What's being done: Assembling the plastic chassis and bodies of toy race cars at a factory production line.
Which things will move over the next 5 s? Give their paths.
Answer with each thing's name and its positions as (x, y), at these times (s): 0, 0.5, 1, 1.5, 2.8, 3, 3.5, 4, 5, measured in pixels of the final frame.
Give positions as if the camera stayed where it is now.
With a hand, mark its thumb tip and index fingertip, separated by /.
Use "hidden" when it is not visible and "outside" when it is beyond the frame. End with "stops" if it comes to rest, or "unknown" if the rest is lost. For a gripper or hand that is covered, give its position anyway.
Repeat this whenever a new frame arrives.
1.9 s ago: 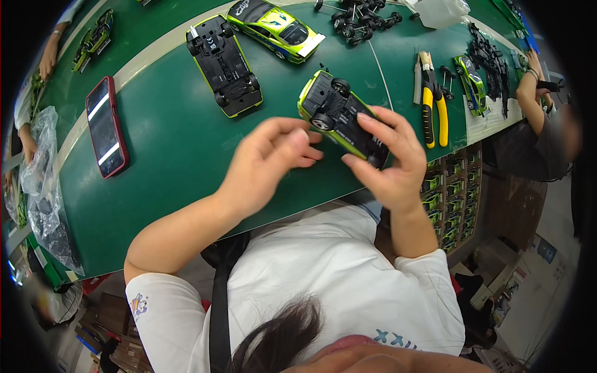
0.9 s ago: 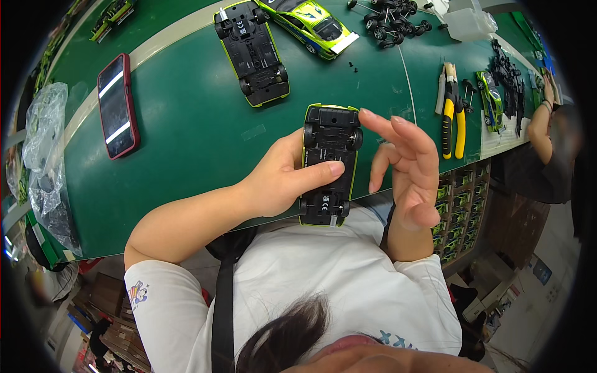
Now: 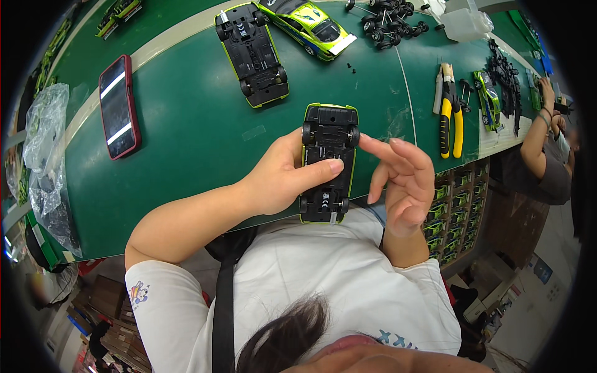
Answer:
lime-green toy race car with black chassis: (327, 162) (330, 165) (331, 164) (329, 164) (330, 164) (329, 164) (328, 161) (320, 154) (312, 139)
left hand: (336, 163)/(341, 147) (339, 168)/(340, 147) (341, 168)/(343, 150) (339, 167)/(341, 147) (339, 168)/(342, 149) (339, 169)/(342, 149) (338, 170)/(335, 141) (332, 169)/(318, 129) (326, 147)/(313, 111)
right hand: (423, 222)/(386, 133) (422, 240)/(395, 131) (447, 253)/(409, 142) (444, 238)/(394, 122) (455, 242)/(394, 146) (447, 235)/(394, 120) (325, 173)/(387, 103) (294, 169)/(380, 95) (309, 156)/(392, 81)

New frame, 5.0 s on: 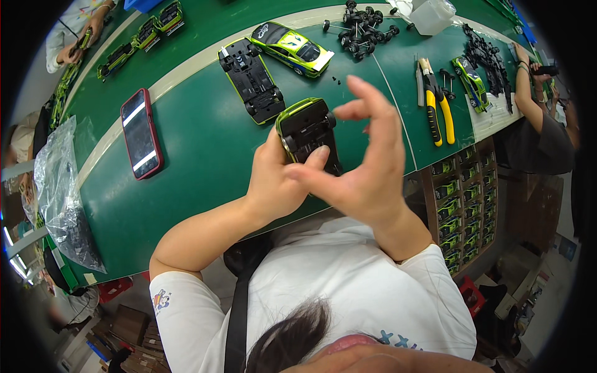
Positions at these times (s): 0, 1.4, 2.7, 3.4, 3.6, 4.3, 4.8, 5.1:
lime-green toy race car with black chassis: (311, 145) (332, 175) (332, 174) (331, 176) (330, 176) (325, 172) stops
left hand: (323, 150)/(308, 121) (342, 177)/(339, 167) (341, 174)/(338, 164) (334, 163)/(340, 162) (336, 165)/(340, 162) (330, 157)/(334, 153) stops
right hand: (308, 157)/(360, 80) (336, 147)/(328, 133) (332, 139)/(325, 130) (330, 136)/(324, 128) (330, 137)/(324, 129) (423, 189)/(372, 138) (440, 202)/(380, 132) (387, 172)/(377, 146)

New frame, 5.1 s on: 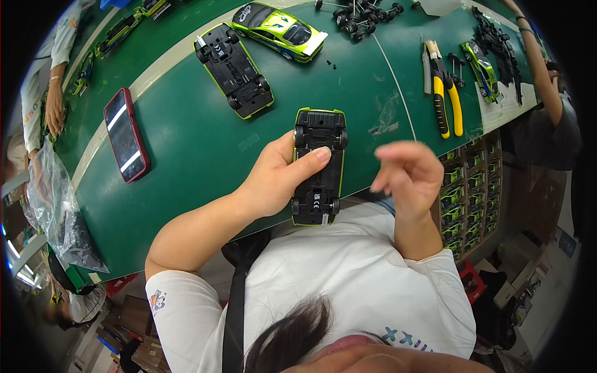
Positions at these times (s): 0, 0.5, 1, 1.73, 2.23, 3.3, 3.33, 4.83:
lime-green toy race car with black chassis: (318, 166) (299, 144) (198, 102) (199, 99) (208, 101) (255, 74) (256, 75) (307, 153)
left hand: (323, 149)/(329, 145) (313, 154)/(300, 120) (219, 101)/(186, 79) (228, 97)/(197, 76) (235, 101)/(203, 79) (240, 56)/(244, 45) (242, 55)/(245, 46) (309, 135)/(316, 127)
right hand: (385, 172)/(374, 141) (308, 174)/(349, 109) (181, 141)/(225, 17) (182, 134)/(219, 29) (193, 135)/(233, 37) (259, 126)/(268, 51) (263, 126)/(273, 52) (417, 187)/(361, 111)

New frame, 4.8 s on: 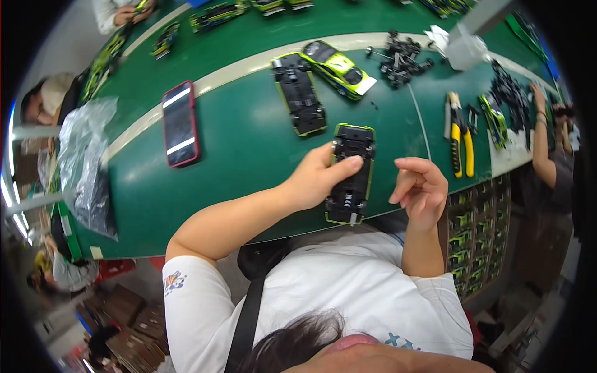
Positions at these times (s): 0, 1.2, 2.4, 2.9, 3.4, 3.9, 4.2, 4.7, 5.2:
lime-green toy race car with black chassis: (350, 174) (348, 212) (347, 215) (348, 215) (348, 210) stops
left hand: (355, 158)/(359, 155) (360, 212)/(363, 205) (363, 212)/(369, 201) (365, 213)/(370, 205) (363, 208)/(371, 199) (363, 210)/(371, 200) (361, 206)/(368, 199) (365, 209)/(367, 200) (367, 202)/(369, 200)
right hand: (436, 205)/(397, 147) (380, 207)/(362, 176) (380, 200)/(362, 177) (380, 206)/(359, 180) (378, 202)/(360, 173) (377, 203)/(357, 176) (375, 204)/(357, 177) (382, 198)/(361, 176) (384, 199)/(362, 172)

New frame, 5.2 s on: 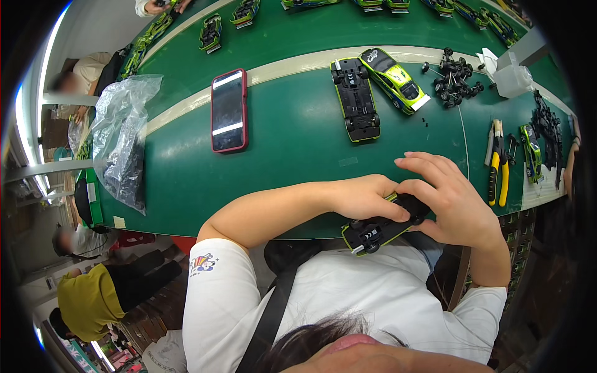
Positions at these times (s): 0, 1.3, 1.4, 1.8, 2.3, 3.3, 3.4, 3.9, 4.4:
lime-green toy race car with black chassis: (384, 223) (379, 219) (382, 217) (390, 196) (388, 191) (388, 183) stops
left hand: (403, 218)/(404, 215) (398, 214)/(404, 206) (401, 209)/(405, 205) (403, 185)/(405, 179) (400, 179)/(401, 176) (399, 169)/(399, 172) stops
right hand: (419, 217)/(404, 188) (414, 211)/(398, 182) (417, 210)/(403, 179) (427, 221)/(431, 191) (439, 223)/(429, 188) (455, 245)/(431, 195) (454, 260)/(431, 199) (425, 262)/(413, 234) (400, 250)/(402, 233)

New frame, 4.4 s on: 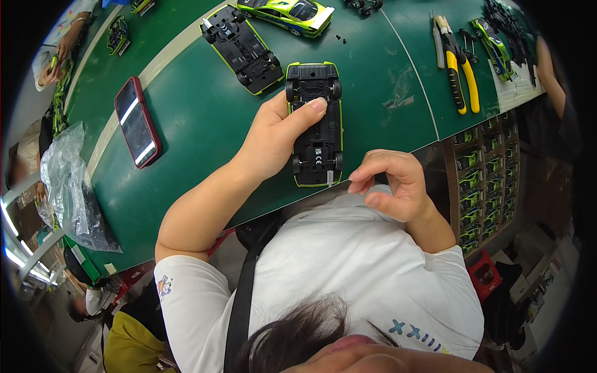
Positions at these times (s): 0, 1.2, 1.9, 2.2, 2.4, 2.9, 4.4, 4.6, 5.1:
lime-green toy race car with black chassis: (315, 124) (328, 189) (330, 189) (328, 188) (324, 187) (325, 183) (332, 125) (335, 120) (325, 130)
left hand: (319, 99)/(325, 105) (344, 189)/(355, 174) (344, 190)/(354, 175) (345, 186)/(353, 174) (342, 182)/(349, 173) (340, 174)/(346, 167) (342, 105)/(345, 110) (344, 103)/(349, 110) (333, 109)/(338, 117)
right hand: (360, 198)/(355, 178) (362, 175)/(334, 147) (365, 172)/(339, 147) (365, 170)/(334, 144) (361, 174)/(332, 145) (362, 175)/(331, 143) (421, 144)/(386, 79) (423, 152)/(386, 93) (433, 172)/(377, 107)

